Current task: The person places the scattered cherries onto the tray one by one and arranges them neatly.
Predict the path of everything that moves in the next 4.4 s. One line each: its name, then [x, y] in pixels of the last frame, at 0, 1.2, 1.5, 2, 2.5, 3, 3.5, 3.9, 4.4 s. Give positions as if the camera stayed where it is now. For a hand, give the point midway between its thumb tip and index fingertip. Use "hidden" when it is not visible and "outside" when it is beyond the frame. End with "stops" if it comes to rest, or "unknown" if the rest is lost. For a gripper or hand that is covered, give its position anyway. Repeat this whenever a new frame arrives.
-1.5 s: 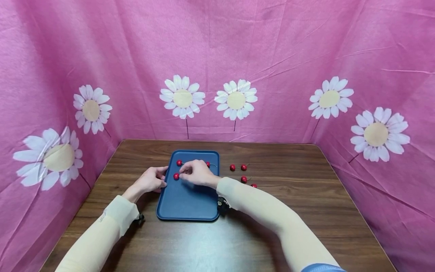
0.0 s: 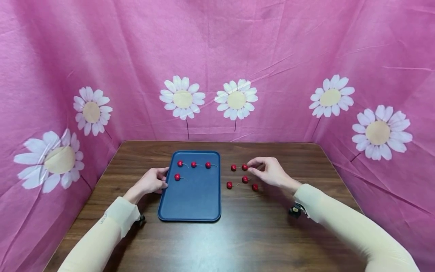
red cherry with stem: [255, 187] [255, 187] [255, 187] [255, 188] [255, 187] [250, 180] [237, 173] [224, 173] [209, 176]
right hand: [253, 170] [264, 192] [264, 192] [264, 192] [264, 190] [259, 184] [245, 177] [232, 177] [216, 179]

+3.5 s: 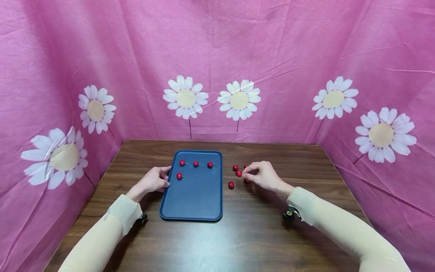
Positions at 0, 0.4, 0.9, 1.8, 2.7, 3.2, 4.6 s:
red cherry with stem: [239, 173] [226, 173] [211, 175] [194, 175] stops
right hand: [247, 177] [234, 177] [218, 178] [201, 178] [200, 178] [200, 176] [252, 171]

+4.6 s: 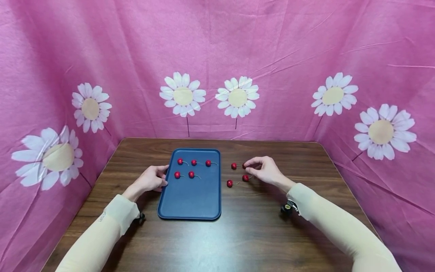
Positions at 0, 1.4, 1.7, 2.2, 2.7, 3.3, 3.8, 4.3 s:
dark red cherry with stem: [245, 178] [245, 178] [245, 178] [246, 177] [245, 175] [234, 170] [218, 170] [207, 173]
right hand: [250, 170] [253, 181] [253, 181] [254, 178] [253, 177] [242, 172] [225, 172] [214, 176]

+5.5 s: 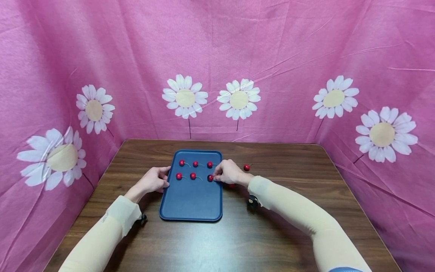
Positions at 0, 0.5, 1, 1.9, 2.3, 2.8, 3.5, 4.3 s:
right hand: [217, 181] [219, 174] [228, 167] [251, 166] [255, 167] [254, 167] [256, 165] [252, 168]

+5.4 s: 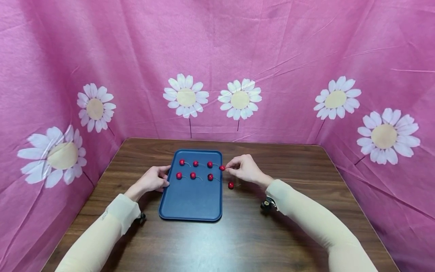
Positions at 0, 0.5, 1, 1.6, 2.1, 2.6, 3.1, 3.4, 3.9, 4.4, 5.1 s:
red cherry with stem: [222, 168] [208, 171] [191, 181] [180, 192] stops
right hand: [230, 172] [215, 175] [198, 185] [187, 195] [185, 195] [182, 196] [183, 194] [188, 192] [208, 176] [229, 166] [243, 168]

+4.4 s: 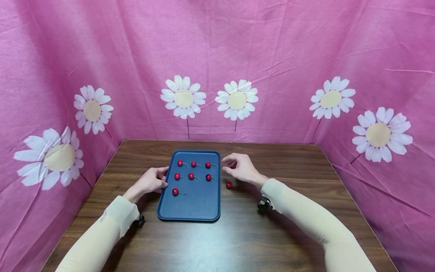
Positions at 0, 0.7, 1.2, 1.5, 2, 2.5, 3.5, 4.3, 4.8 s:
red cherry with stem: [234, 168] [234, 168] [233, 168] [232, 167] [232, 167] [231, 166] [208, 174] [193, 192] [191, 194]
right hand: [227, 166] [241, 168] [240, 169] [241, 169] [240, 169] [240, 169] [215, 176] [200, 194] [199, 197]

